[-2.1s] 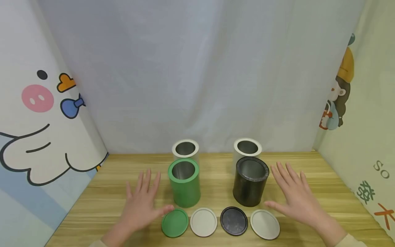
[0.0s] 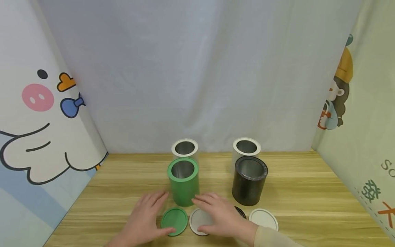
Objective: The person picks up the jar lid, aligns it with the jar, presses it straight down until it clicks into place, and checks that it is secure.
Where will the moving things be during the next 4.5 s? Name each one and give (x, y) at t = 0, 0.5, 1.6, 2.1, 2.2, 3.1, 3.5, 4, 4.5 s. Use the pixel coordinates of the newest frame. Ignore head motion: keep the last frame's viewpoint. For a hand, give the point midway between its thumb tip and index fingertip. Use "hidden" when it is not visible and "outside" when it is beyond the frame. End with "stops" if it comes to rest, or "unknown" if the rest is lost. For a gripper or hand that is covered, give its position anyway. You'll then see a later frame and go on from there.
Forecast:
green jar lid: (174, 222) (174, 222) (174, 222) (175, 219) (176, 217) (182, 208) (184, 204) (187, 197) (187, 190)
left hand: (171, 205) (172, 211) (171, 216) (172, 214) (173, 213) (176, 204) (178, 200) (180, 196) (180, 189)
right hand: (193, 208) (185, 210) (180, 216) (182, 213) (182, 211) (189, 201) (192, 198) (195, 193) (196, 186)

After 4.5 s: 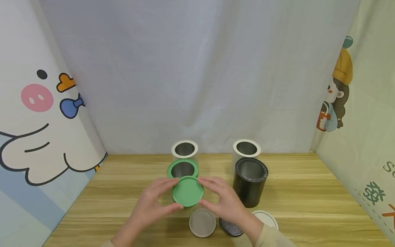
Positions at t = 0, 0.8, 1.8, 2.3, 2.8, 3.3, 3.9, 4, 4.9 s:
green jar lid: (188, 191) (183, 175) (183, 170) stops
left hand: (180, 190) (176, 174) (176, 167) stops
right hand: (196, 187) (191, 171) (190, 166) stops

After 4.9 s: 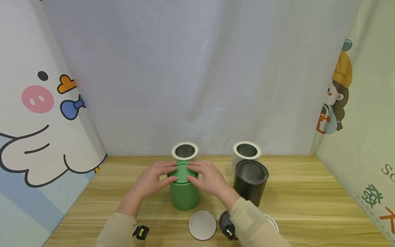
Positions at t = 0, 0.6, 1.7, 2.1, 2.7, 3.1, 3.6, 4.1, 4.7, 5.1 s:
left hand: (176, 170) (176, 171) (177, 172) (177, 172) (178, 170) (177, 169) (177, 167) (178, 174) (186, 185) (196, 199)
right hand: (186, 169) (186, 169) (185, 170) (185, 170) (186, 170) (186, 169) (187, 169) (197, 175) (208, 189) (210, 199)

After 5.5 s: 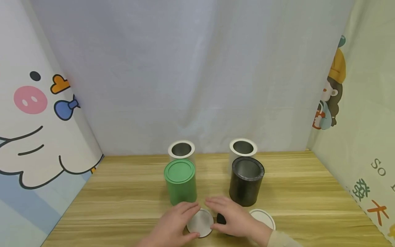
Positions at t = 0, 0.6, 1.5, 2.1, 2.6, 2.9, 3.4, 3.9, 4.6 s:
white jar lid: (200, 223) (200, 223) (200, 223) (200, 223) (200, 224) (198, 225) (189, 236) stops
left hand: (198, 213) (198, 216) (196, 217) (195, 218) (195, 219) (195, 216) (196, 217) (189, 226) (183, 227)
right hand: (205, 208) (205, 213) (203, 217) (201, 216) (200, 218) (201, 215) (201, 216) (196, 225) (193, 228)

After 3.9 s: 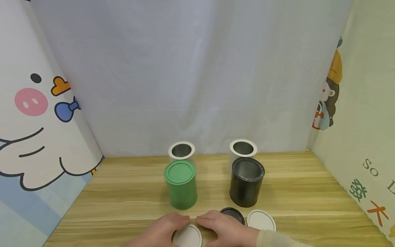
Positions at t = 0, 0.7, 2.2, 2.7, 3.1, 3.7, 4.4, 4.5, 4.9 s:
white jar lid: (188, 238) (187, 238) (201, 211) (203, 198) (201, 185) (198, 171) (190, 157) (189, 155) (185, 149)
left hand: (189, 227) (183, 228) (191, 205) (192, 195) (191, 184) (189, 172) (182, 158) (181, 156) (178, 150)
right hand: (196, 226) (193, 229) (205, 204) (208, 192) (209, 181) (205, 170) (197, 156) (197, 153) (193, 148)

